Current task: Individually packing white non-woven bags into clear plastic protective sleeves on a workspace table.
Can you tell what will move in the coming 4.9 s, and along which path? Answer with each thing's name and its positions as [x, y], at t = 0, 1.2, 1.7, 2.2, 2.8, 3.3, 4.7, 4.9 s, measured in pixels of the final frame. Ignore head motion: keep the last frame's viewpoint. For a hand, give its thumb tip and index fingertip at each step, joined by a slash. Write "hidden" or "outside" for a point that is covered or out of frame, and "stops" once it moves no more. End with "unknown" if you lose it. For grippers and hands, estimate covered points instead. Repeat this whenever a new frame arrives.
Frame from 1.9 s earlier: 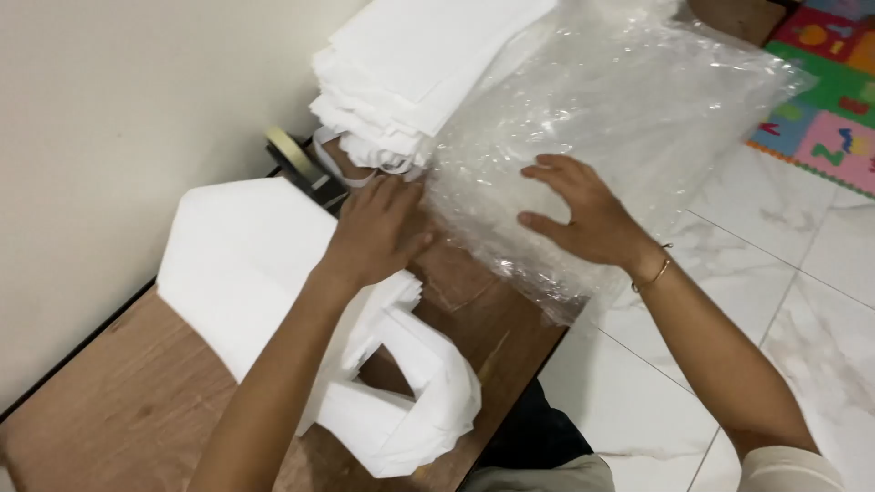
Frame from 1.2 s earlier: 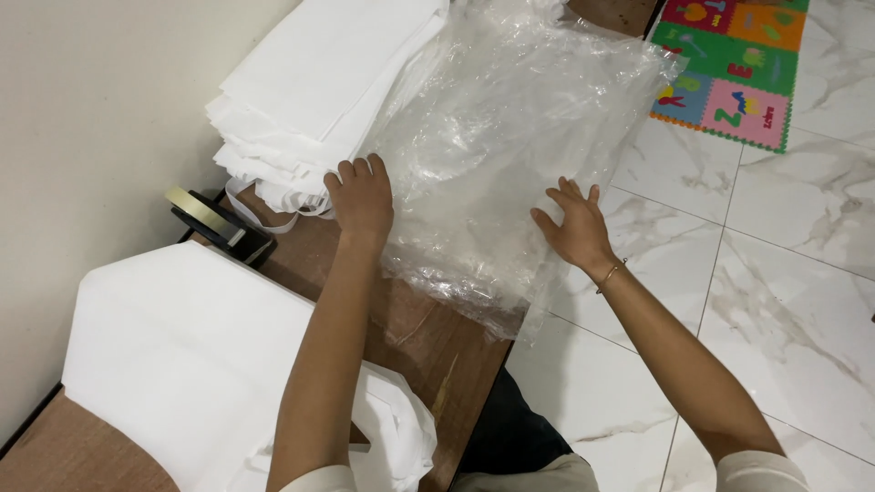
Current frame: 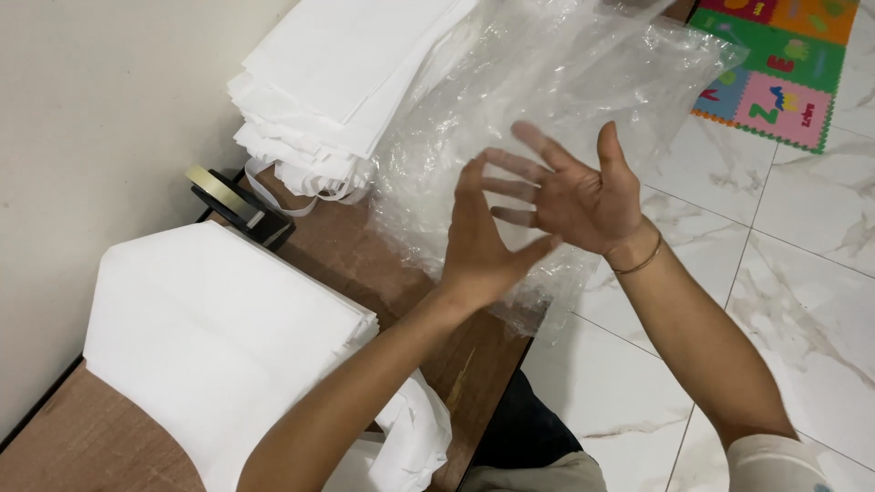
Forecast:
clear plastic sleeve: [547, 130] [303, 169] [271, 166] [182, 138] [118, 305] outside outside outside
left hand: [557, 242]/[479, 152] outside/[33, 154] [120, 186]/[176, 140] outside/[47, 90] outside unknown
right hand: [617, 124]/[512, 123] [479, 265]/[470, 236] [413, 189]/[406, 126] [398, 221]/[403, 171] [350, 159]/[337, 130] outside outside outside

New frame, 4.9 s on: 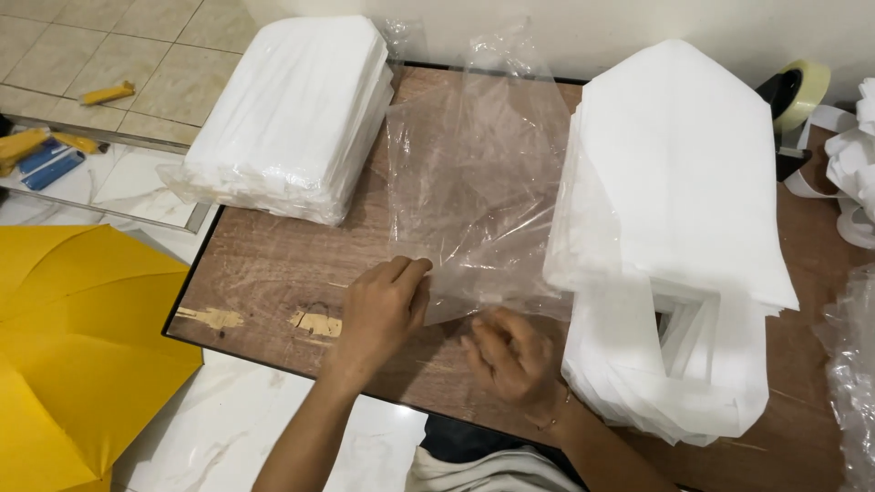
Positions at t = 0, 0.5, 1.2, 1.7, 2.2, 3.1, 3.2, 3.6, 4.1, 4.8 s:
clear plastic sleeve: [485, 184] [488, 182] [488, 180] [492, 181] [485, 189] [498, 197] [500, 194] [494, 196] [507, 196] [490, 204]
left hand: [420, 280]/[425, 270] [451, 283]/[461, 263] [466, 273]/[466, 275] [478, 274]/[475, 279] [424, 246]/[435, 253] [490, 249]/[498, 239] [500, 256]/[500, 249] [465, 223]/[478, 223] [517, 317]/[514, 294] [438, 338]/[424, 298]
right hand: [469, 336]/[477, 324] [500, 300]/[510, 284] [509, 298]/[512, 295] [503, 302]/[502, 307] [493, 326]/[492, 315] [462, 366]/[471, 318] [448, 340]/[457, 302] [451, 331]/[446, 322] [507, 343]/[497, 353] [476, 346]/[473, 337]

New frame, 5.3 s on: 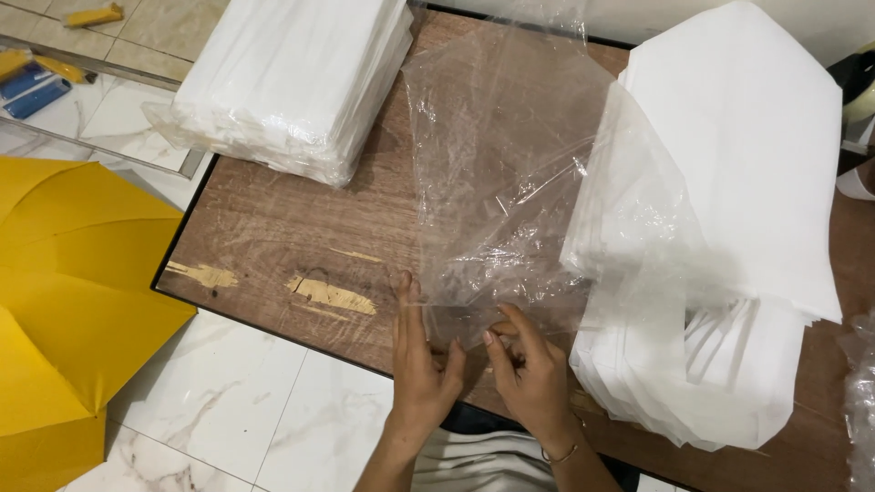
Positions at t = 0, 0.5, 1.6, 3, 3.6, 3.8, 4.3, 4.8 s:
clear plastic sleeve: [520, 184] [510, 186] [499, 197] [499, 197] [497, 199] [490, 198] [476, 195] [476, 201]
left hand: [456, 337]/[415, 282] [455, 337]/[424, 294] [448, 353]/[389, 322] [455, 367]/[456, 355] [445, 365]/[459, 348] [440, 352]/[437, 343] [390, 335]/[387, 314] [467, 378]/[456, 341]
right hand: [489, 339]/[499, 307] [482, 373]/[491, 350] [462, 357]/[469, 334] [464, 361]/[463, 344] [467, 353]/[469, 336] [456, 390]/[459, 374] [494, 363]/[489, 340] [489, 362]/[486, 354]

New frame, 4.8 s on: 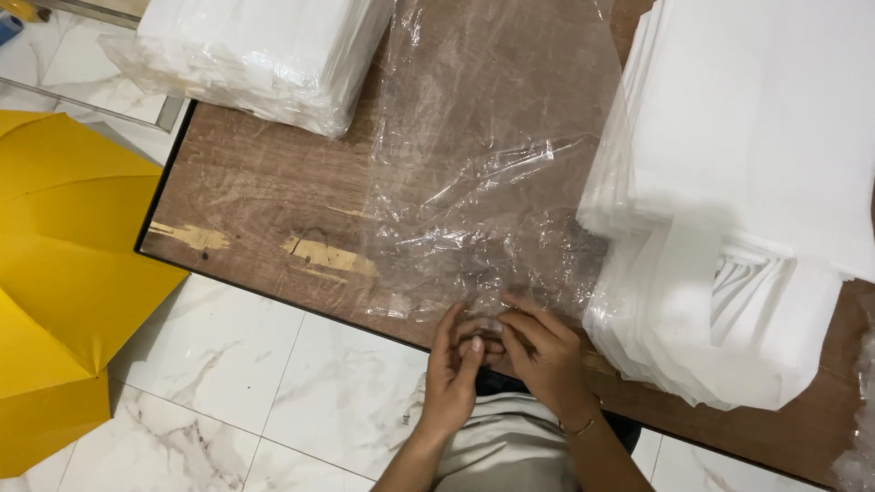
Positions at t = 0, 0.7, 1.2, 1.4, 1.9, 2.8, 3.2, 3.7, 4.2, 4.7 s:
left hand: [478, 341]/[466, 302] [485, 328]/[490, 319] [490, 328]/[494, 309] [489, 318]/[490, 316] [472, 303]/[465, 279] [550, 373]/[528, 336] [579, 331]/[581, 322] [577, 323]/[579, 279] [575, 323]/[583, 316] [588, 322]/[582, 309]
right hand: [501, 324]/[498, 316] [502, 315]/[499, 309] [498, 314]/[511, 300] [500, 321]/[505, 306] [532, 363]/[532, 338] [613, 316]/[611, 311] [624, 330]/[617, 327] [606, 324]/[613, 322] [610, 313]/[615, 320] [605, 315]/[612, 320]

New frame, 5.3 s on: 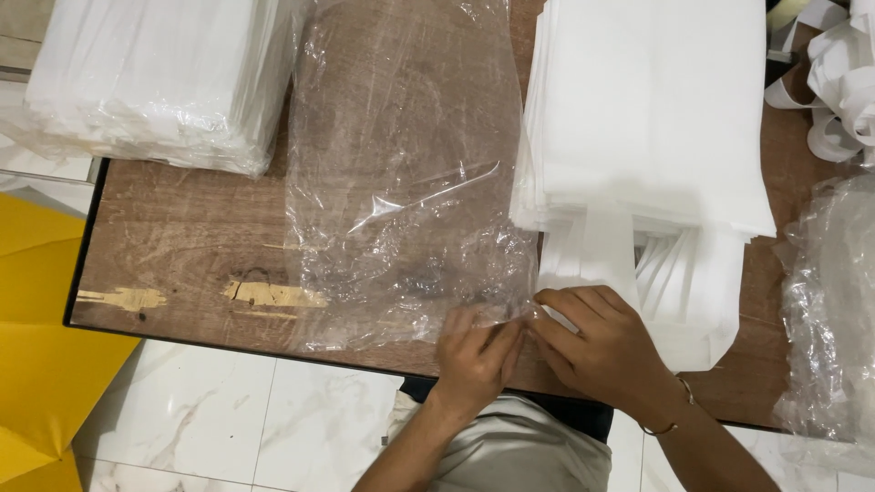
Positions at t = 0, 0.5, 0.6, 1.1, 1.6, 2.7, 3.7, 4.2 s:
clear plastic sleeve: [407, 167] [408, 166] [408, 167] [410, 168] [408, 184] [431, 130] [363, 65] [350, 66]
left hand: [524, 325]/[520, 317] [521, 326]/[518, 323] [520, 327]/[517, 324] [516, 342]/[499, 304] [456, 357]/[435, 326] [553, 482]/[597, 429] [370, 256]/[389, 219] [368, 257]/[384, 216]
right hand: [531, 325]/[534, 321] [544, 317]/[542, 323] [539, 320]/[537, 319] [545, 312]/[544, 317] [573, 335]/[576, 302] outside [330, 93]/[283, 90] [237, 158]/[195, 72]

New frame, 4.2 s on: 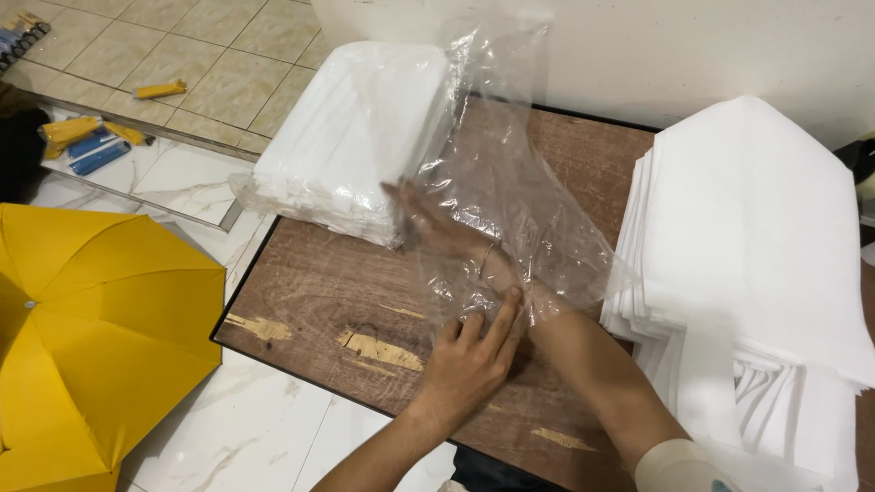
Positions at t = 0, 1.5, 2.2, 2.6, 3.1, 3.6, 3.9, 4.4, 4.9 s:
clear plastic sleeve: [492, 184] [523, 223] [523, 231] stops
white non-woven bag: [759, 273] [759, 273] [759, 273] [759, 273] [760, 279] [753, 277] [804, 281] [868, 240] outside
left hand: [500, 333]/[521, 302] [536, 395]/[555, 378] [506, 358]/[514, 336] [493, 428]/[487, 437] [722, 326]/[685, 274] [693, 315]/[665, 286] [713, 331]/[682, 278] [774, 276]/[770, 250] [853, 331]/[850, 331]
right hand: [407, 240]/[395, 178] [532, 187]/[519, 157] [469, 314]/[476, 271] outside [860, 345]/outside outside outside outside outside

